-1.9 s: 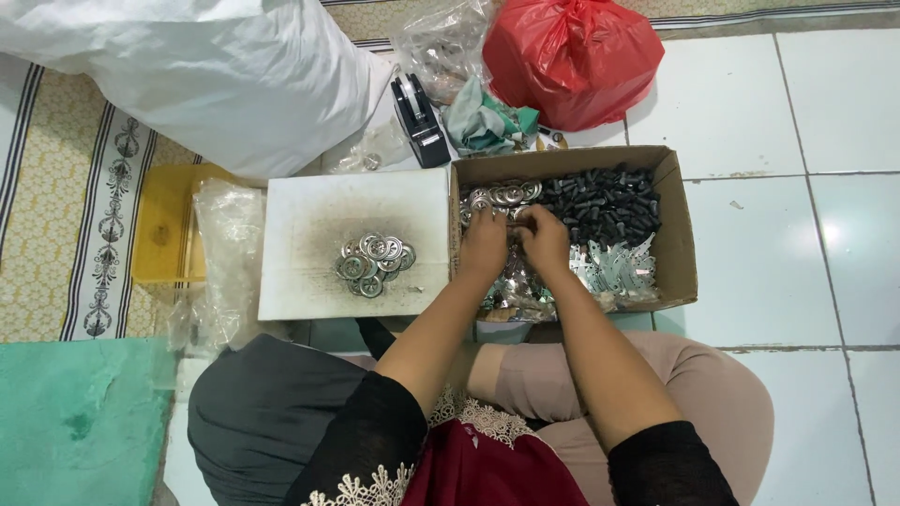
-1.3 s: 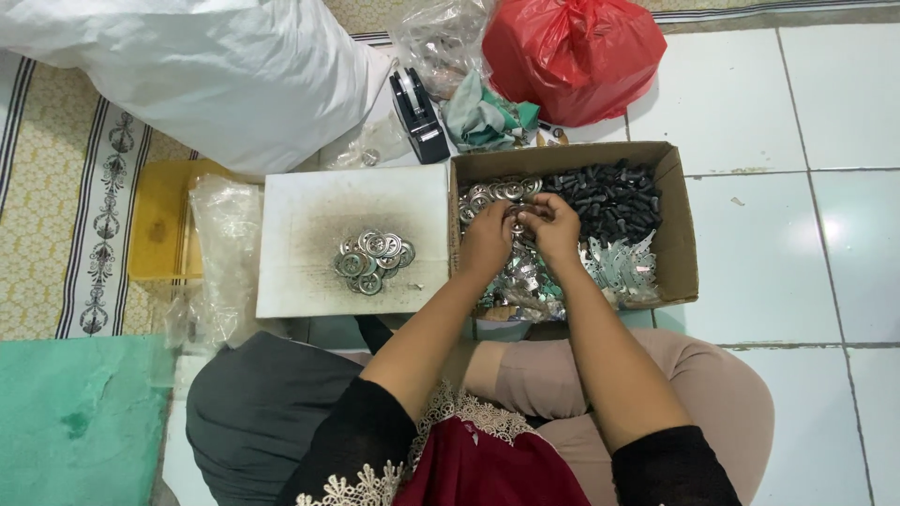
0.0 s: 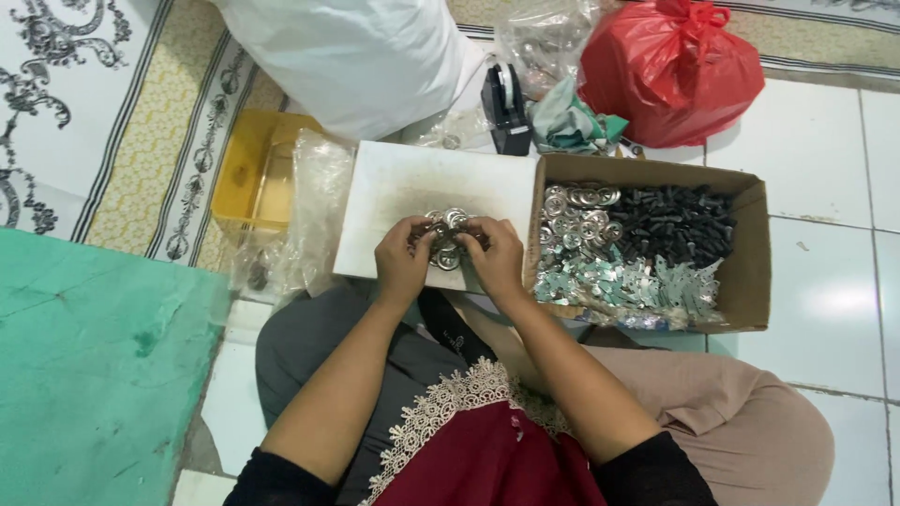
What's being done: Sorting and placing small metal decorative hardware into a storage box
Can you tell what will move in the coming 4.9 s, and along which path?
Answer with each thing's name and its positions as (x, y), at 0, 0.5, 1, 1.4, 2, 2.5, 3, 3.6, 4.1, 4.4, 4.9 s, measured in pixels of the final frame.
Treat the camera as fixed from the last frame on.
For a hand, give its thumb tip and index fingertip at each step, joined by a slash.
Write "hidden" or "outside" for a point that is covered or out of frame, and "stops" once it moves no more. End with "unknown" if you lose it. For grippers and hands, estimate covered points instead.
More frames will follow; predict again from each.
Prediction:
small clear plastic bag: hidden hidden hidden hidden (308, 203) (312, 220) (316, 216) (475, 279) (449, 303) (435, 317) (443, 329)
left hand: (434, 232)/(429, 223) (435, 239)/(430, 229) (419, 239)/(416, 226) (275, 240)/(262, 229) (312, 232)/(295, 231) (330, 248)/(323, 242) (320, 239)/(284, 198) (447, 274)/(433, 268) (475, 317)/(441, 303) (445, 323)/(431, 334) (442, 317)/(428, 320)
right hand: (458, 236)/(467, 225) (459, 235)/(470, 222) (483, 223)/(485, 220) (419, 232)/(427, 223) (289, 201)/(321, 190) (313, 207)/(326, 211) (334, 209)/(332, 213) (524, 242)/(477, 252) (457, 321)/(466, 309) (449, 312)/(461, 304) (436, 343)/(444, 326)

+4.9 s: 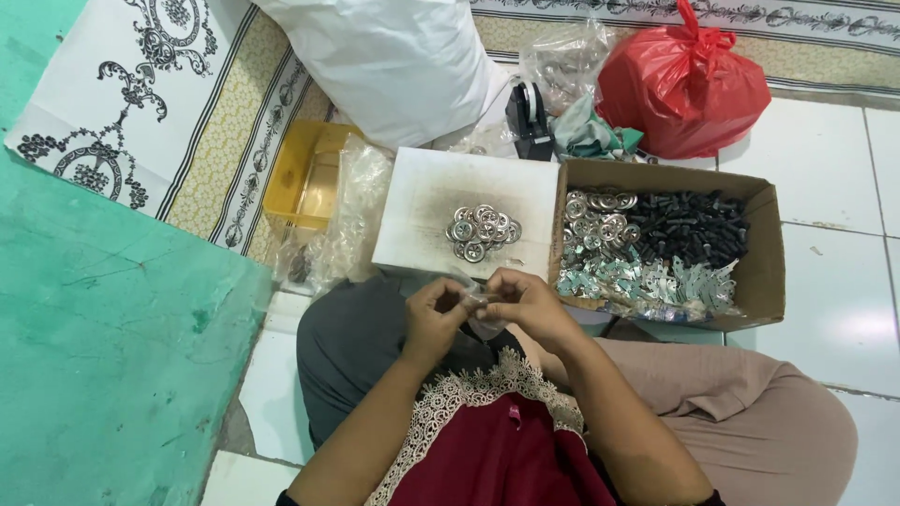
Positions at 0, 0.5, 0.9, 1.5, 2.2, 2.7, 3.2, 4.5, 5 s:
small clear plastic bag: (480, 305) (480, 292) (491, 302) (482, 287) (477, 285) (458, 255) (432, 246) (445, 237) (445, 236)
left hand: (479, 294)/(466, 297) (467, 285)/(461, 272) (495, 312)/(484, 278) (481, 303)/(469, 271) (459, 287)/(471, 284) (450, 247)/(459, 250) (406, 236)/(415, 227) (436, 237)/(442, 227) (435, 237)/(442, 227)
right hand: (473, 317)/(481, 302) (476, 318)/(476, 271) (499, 295)/(500, 254) (483, 303)/(481, 260) (495, 281)/(479, 285) (456, 282)/(456, 260) (472, 275)/(472, 264) (490, 248)/(480, 226) (487, 245)/(482, 212)

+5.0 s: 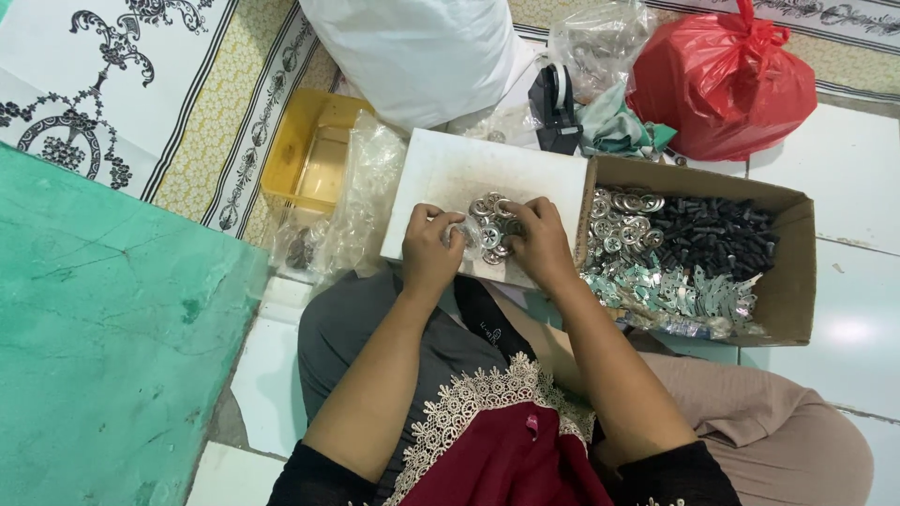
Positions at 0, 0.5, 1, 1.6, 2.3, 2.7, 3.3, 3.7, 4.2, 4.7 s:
small stack of round metal ornaments: (512, 225) (516, 229) (501, 208) (475, 224) hidden hidden hidden hidden hidden hidden
small stack of round metal ornaments: hidden hidden hidden hidden hidden hidden (509, 234) (529, 222) (481, 221) hidden
left hand: (453, 234)/(462, 224) (453, 233)/(462, 223) (466, 238)/(473, 222) (464, 242)/(469, 220) (449, 237)/(445, 208) (451, 223)/(447, 216) (454, 215)/(441, 211) (458, 221)/(447, 213) (466, 227)/(459, 218) (462, 223)/(458, 215)
right hand: (505, 243)/(503, 208) (506, 244)/(506, 217) (484, 219)/(497, 194) (473, 236)/(472, 213) (502, 245)/(504, 219) (504, 254)/(498, 229) (504, 247)/(501, 208) (511, 233)/(520, 198) (471, 232)/(474, 210) (486, 233)/(496, 212)

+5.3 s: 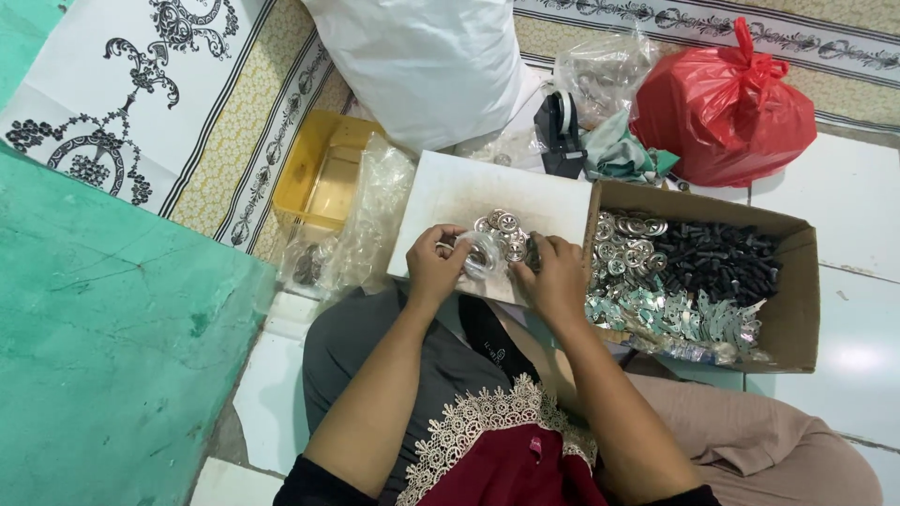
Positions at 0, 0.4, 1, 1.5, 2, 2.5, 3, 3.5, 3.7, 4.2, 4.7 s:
small stack of round metal ornaments: (532, 253) (526, 246) (541, 239) (548, 237) (547, 211) (486, 244) hidden hidden hidden hidden hidden
small stack of round metal ornaments: hidden hidden hidden hidden hidden hidden hidden (530, 253) (532, 254) (526, 246) (510, 245)
right hand: (515, 268)/(533, 237) (513, 257)/(529, 222) (528, 244)/(548, 210) (538, 238)/(555, 215) (551, 217)/(570, 206) (490, 252)/(496, 234) (492, 252)/(498, 230) (524, 246)/(527, 224) (528, 278)/(528, 239) (515, 262)/(523, 232) (501, 260)/(507, 233)

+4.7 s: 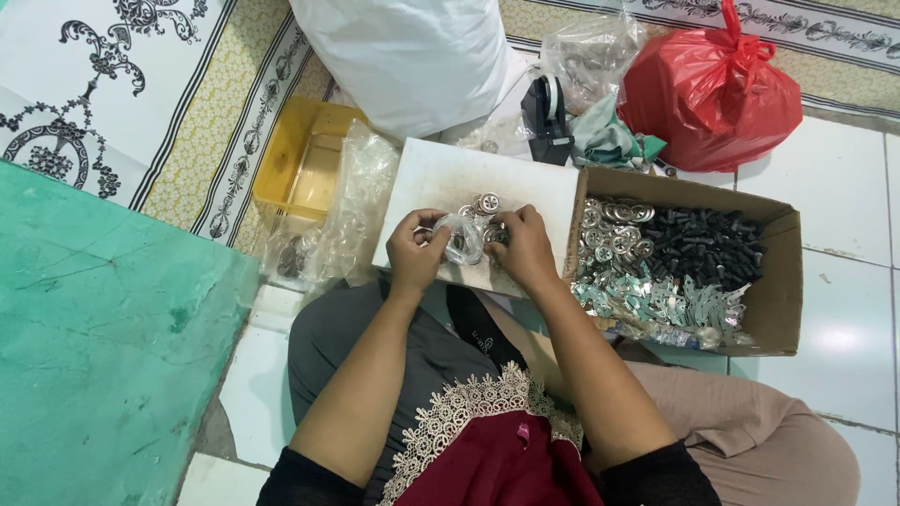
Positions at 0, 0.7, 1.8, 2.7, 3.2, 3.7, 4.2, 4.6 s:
small clear plastic bag: (460, 239) (463, 243) (444, 230) (467, 241) (462, 234) (444, 230) (445, 230) (456, 233)
small stack of round metal ornaments: (498, 233) (478, 222) hidden hidden hidden hidden hidden hidden
left hand: (446, 230)/(442, 218) (448, 228)/(445, 218) (426, 219)/(421, 210) (452, 223)/(445, 209) (449, 222)/(442, 207) (426, 221)/(421, 208) (426, 219)/(422, 207) (439, 223)/(434, 209)
right hand: (488, 248)/(494, 221) (462, 234)/(480, 211) (457, 256)/(463, 232) (477, 212)/(497, 194) (467, 220)/(479, 206) (467, 251)/(466, 216) (474, 239)/(472, 234) (477, 239)/(472, 227)

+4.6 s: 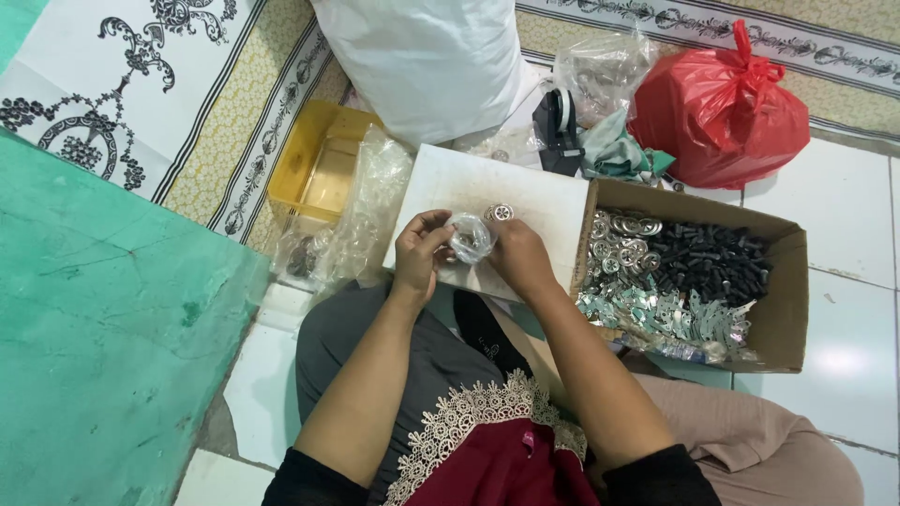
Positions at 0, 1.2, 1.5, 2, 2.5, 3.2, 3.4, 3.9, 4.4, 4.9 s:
small clear plastic bag: (468, 238) (475, 236) (475, 237) (475, 238) (476, 239) (478, 250) (487, 250) (522, 243) (549, 244) (566, 232)
bunch of round silver metal ornaments: (499, 215) (501, 224) (501, 225) (504, 225) (520, 216) (479, 238) hidden hidden hidden hidden
left hand: (453, 227)/(448, 212) (457, 225)/(451, 213) (458, 226)/(452, 212) (459, 227)/(452, 214) (460, 227)/(454, 213) (466, 233)/(460, 219) (477, 239)/(467, 223) (499, 240)/(504, 224) (523, 233)/(545, 225) (550, 233)/(558, 229)
right hand: (488, 245)/(483, 232) (500, 235)/(482, 211) (506, 242)/(498, 223) (509, 243)/(501, 222) (520, 223)/(521, 202) (496, 240)/(498, 221) (505, 246)/(502, 224) (556, 240)/(536, 241) (572, 251)/(580, 237) (576, 231)/(588, 219)

